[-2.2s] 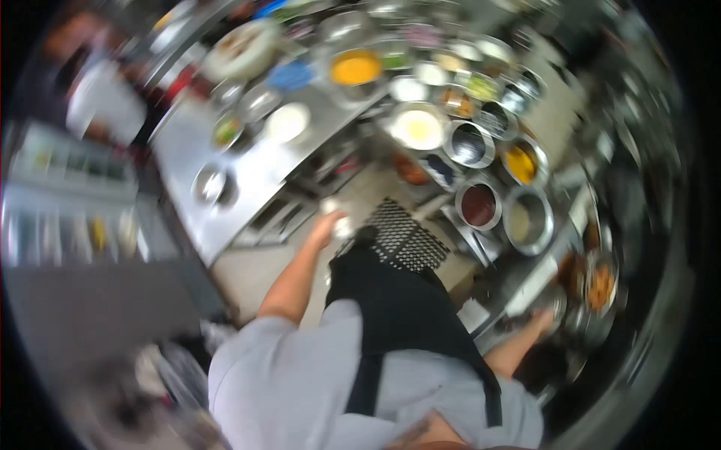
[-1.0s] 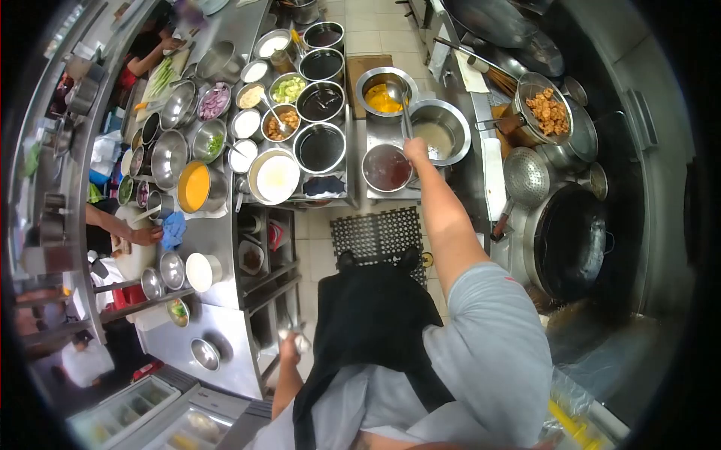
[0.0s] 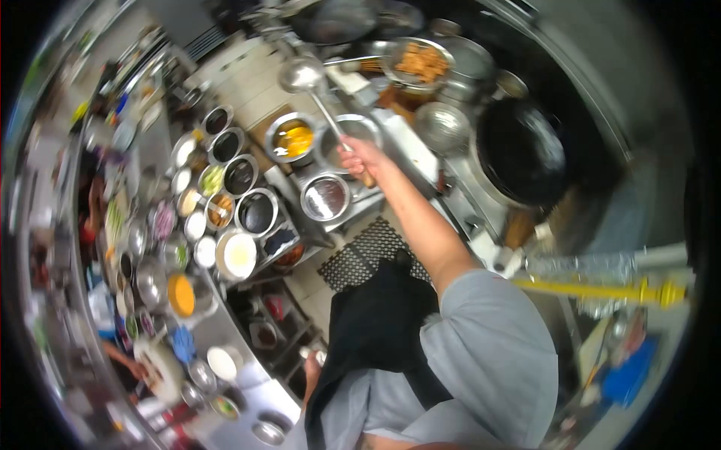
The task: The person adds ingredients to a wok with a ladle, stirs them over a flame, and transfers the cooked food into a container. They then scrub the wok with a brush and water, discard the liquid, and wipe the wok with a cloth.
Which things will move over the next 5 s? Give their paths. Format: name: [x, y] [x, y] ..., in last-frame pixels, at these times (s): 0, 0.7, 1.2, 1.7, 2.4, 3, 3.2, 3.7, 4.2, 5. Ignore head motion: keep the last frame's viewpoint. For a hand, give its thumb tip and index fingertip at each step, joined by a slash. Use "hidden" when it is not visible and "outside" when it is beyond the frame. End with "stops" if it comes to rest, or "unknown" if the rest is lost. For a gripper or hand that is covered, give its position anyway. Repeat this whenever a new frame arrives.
long steel ladle: [321, 107] [553, 172] [557, 164] [560, 175] [442, 137] hidden hidden hidden hidden hidden
white cloth: [313, 355] [319, 294] [325, 293] [336, 284] [330, 308] [299, 417] [279, 444] outside outside outside
white paper container: [224, 362] [224, 362] [224, 362] [224, 362] [224, 362] [224, 362] [227, 364] [260, 419] [257, 426] [257, 426]
empty steel bowl: [269, 431] [269, 431] [269, 431] [269, 431] [269, 431] [269, 431] [272, 434] outside outside [184, 403]
left hand: [314, 345]/[320, 345] [323, 283]/[327, 284] [334, 287]/[334, 289] [342, 274]/[344, 275] [325, 302]/[330, 307] [295, 417]/[297, 416] [276, 443]/outside outside outside outside/[238, 446]
right hand: [342, 133]/[341, 147] [536, 209]/[539, 216] [546, 212]/[547, 218] [547, 219]/[548, 228] [445, 149]/[449, 148] [261, 331]/[254, 325] [245, 380]/[231, 374] [264, 423]/[257, 417] outside [195, 420]/[195, 419]

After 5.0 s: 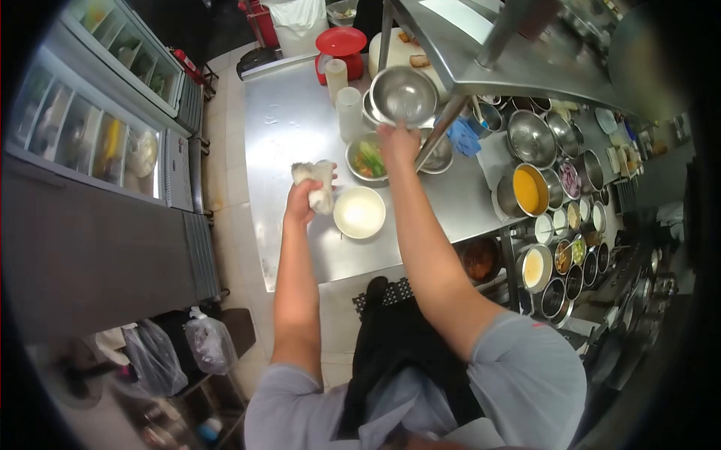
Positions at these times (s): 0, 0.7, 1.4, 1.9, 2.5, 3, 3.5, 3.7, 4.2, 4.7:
long steel ladle: hidden hidden [519, 415] [519, 415] [519, 415] [519, 415] [519, 415] [519, 415] [524, 421] [529, 432]
white cloth: [317, 184] [341, 245] [424, 289] [460, 387] [444, 358] [420, 310] [414, 305] [435, 320] [550, 408] [569, 403]
white paper container: [359, 213] [340, 217] [318, 207] stops
empty steel bowl: [403, 97] [387, 107] stops
small steel ingredient bowl: [367, 157] [372, 177] outside outside outside [483, 220] hidden hidden hidden hidden
chopped green vegetables: [368, 160] [371, 178] [530, 447] outside stops
left hand: [319, 181]/[327, 161] [345, 252]/[342, 235] [439, 288]/[436, 280] [465, 390]/[464, 383] [448, 362]/[451, 350] [426, 314]/[428, 303] [421, 307]/[422, 301] [443, 323]/[442, 317] [553, 413]/[554, 405] [571, 408]/[567, 409]
right hand: [397, 117]/[393, 114] [387, 182]/[383, 184] outside outside outside [495, 235]/[492, 229] [455, 231]/[449, 218] [477, 323]/[463, 334] [523, 402]/[520, 395] [534, 424]/[532, 423]

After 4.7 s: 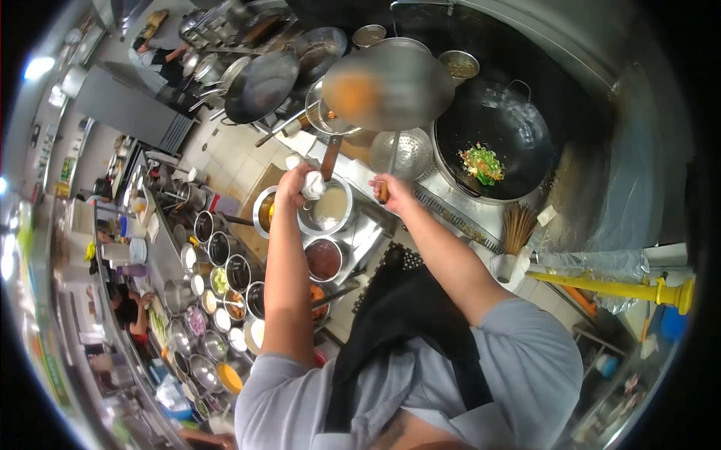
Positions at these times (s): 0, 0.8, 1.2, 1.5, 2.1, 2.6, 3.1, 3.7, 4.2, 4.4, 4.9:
long steel ladle: [394, 155] [375, 142] [392, 139] [465, 156] [546, 190] [548, 179] [534, 161] [248, 197] [198, 245] [199, 249] [192, 246]
white cloth: [309, 180] [320, 155] [332, 152] [325, 154] [440, 175] [397, 149] [330, 149] [320, 332] [306, 382] [302, 382] [299, 370]
mesh strainer with wooden handle: [344, 103] [350, 104] [351, 105] [354, 104] [453, 121] [408, 78] [348, 101] [342, 102] stops
fried meat pieces: [353, 93] [351, 101] [351, 102] [353, 102] [461, 123] [488, 149] stops
left hand: [311, 163]/[318, 166] [323, 140]/[336, 141] [336, 138]/[346, 144] [329, 143]/[336, 149] [445, 179]/[436, 173] [403, 154]/[396, 146] [337, 140]/[337, 142] [320, 333]/[321, 321] [301, 378]/[302, 374] [296, 378]/[300, 374] [295, 368]/[299, 364]
right hand: [377, 172]/[378, 176] [345, 156]/[347, 159] [372, 168]/[377, 172] [446, 224]/[443, 220] [533, 254]/[532, 258] [532, 255]/[525, 259] [529, 232]/[526, 239] [284, 260]/[280, 258] [212, 256]/[221, 253] [212, 259]/[221, 260] [205, 255]/[211, 261]

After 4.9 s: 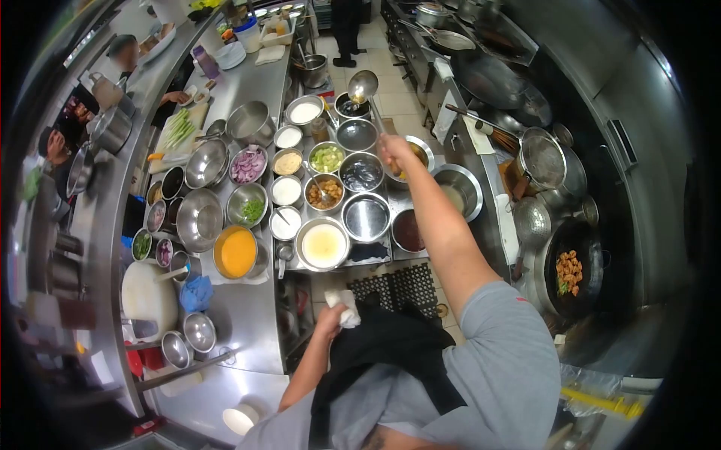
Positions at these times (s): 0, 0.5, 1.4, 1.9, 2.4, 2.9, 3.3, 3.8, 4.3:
long steel ladle: [374, 110] [404, 97] [600, 257] [591, 327] [579, 318] [582, 295] [582, 303] [582, 298] [587, 289]
white cloth: [344, 308] [370, 302] [473, 308] [539, 286] [550, 278] [545, 284] [545, 288] [535, 289] [531, 288]
fried meat pieces: [569, 271] [569, 271] [569, 271] [569, 271] [568, 273] [577, 264] [580, 270] [586, 268] [589, 268]
chopped green vegetables: [562, 287] [562, 287] [562, 287] [562, 287] hidden hidden hidden [593, 276] [598, 269]
left hand: [344, 303]/[347, 302] [373, 297]/[373, 295] [482, 307]/[479, 302] [548, 279]/[544, 282] [559, 275]/[559, 281] [552, 280]/[551, 282] [556, 282]/[559, 285] [543, 282]/[545, 283] [539, 285]/[541, 285]
right hand: [382, 130]/[381, 140] [420, 126]/[409, 132] [588, 281]/[582, 280] [570, 353]/[570, 354] [570, 350]/[572, 351] [575, 321]/[574, 325] [576, 333]/[576, 336] [570, 329]/[568, 332] [574, 315]/[575, 317]

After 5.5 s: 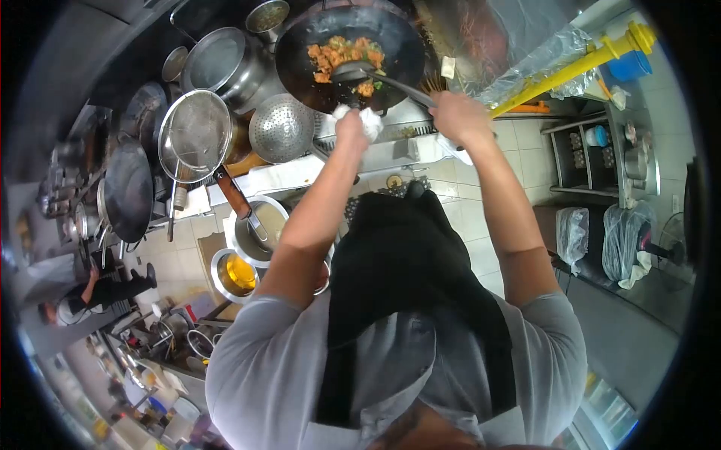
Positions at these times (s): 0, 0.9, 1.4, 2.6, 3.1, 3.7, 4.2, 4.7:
long steel ladle: [389, 82] [390, 70] [398, 104] [395, 99] [397, 85] [447, 59] [435, 115] [429, 238]
white cloth: [363, 121] [372, 159] [374, 140] [368, 128] [371, 167] [385, 125] [424, 151] [455, 277]
black wok: [349, 58] [354, 77] [351, 74] [353, 61] [351, 79] [351, 56] [381, 74] [383, 246]
fried meat pieces: [345, 61] [336, 27] [342, 64] [343, 58] [334, 35] [348, 68] [362, 100] [368, 276]
chopped green vegetables: [363, 56] [348, 12] [354, 54] [342, 51] [323, 26] [342, 66] [345, 57] [335, 205]
left hand: [360, 110]/[364, 109] [366, 140]/[365, 133] [364, 112]/[369, 108] [360, 114]/[365, 111] [367, 145]/[366, 138] [372, 109]/[377, 104] [410, 134]/[416, 132] [443, 274]/[436, 266]
right hand: [437, 109]/[438, 100] [439, 112]/[440, 95] [463, 133]/[469, 129] [455, 147]/[457, 135] [448, 136]/[448, 119] [482, 129]/[481, 127] [479, 131]/[468, 141] [492, 216]/[480, 222]

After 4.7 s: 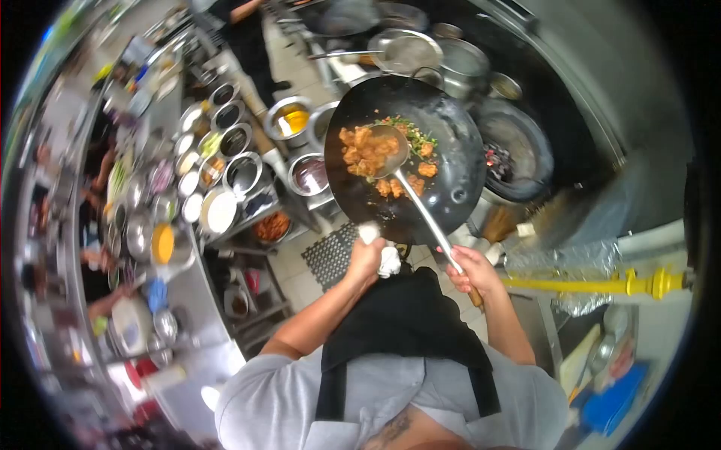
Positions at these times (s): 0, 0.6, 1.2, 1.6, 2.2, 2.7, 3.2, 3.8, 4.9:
long steel ladle: [417, 202] [245, 343] [266, 449] outside outside [188, 404] [195, 377] [188, 423] outside
white cloth: [383, 254] [293, 376] [313, 437] [319, 441] outside [305, 440] [310, 432] outside [272, 443]
black wok: [404, 160] [224, 317] outside outside outside outside outside outside outside
fried meat pieces: [377, 157] [208, 338] outside outside outside outside outside outside outside
chopped green vegetables: [411, 135] [208, 301] outside outside outside outside outside outside outside
left hand: [384, 239]/[388, 231] [282, 371]/[279, 364] [305, 442]/[304, 443] outside outside [299, 449]/[295, 449] [305, 443]/[303, 443] outside [268, 449]/[265, 447]
right hand: [454, 249]/[442, 247] [294, 346]/[290, 348] [266, 426]/[276, 428] [275, 441]/[289, 442] [244, 440]/[258, 442] [180, 374]/[190, 379] [210, 349]/[202, 348] [205, 387]/[203, 387] outside/[250, 448]

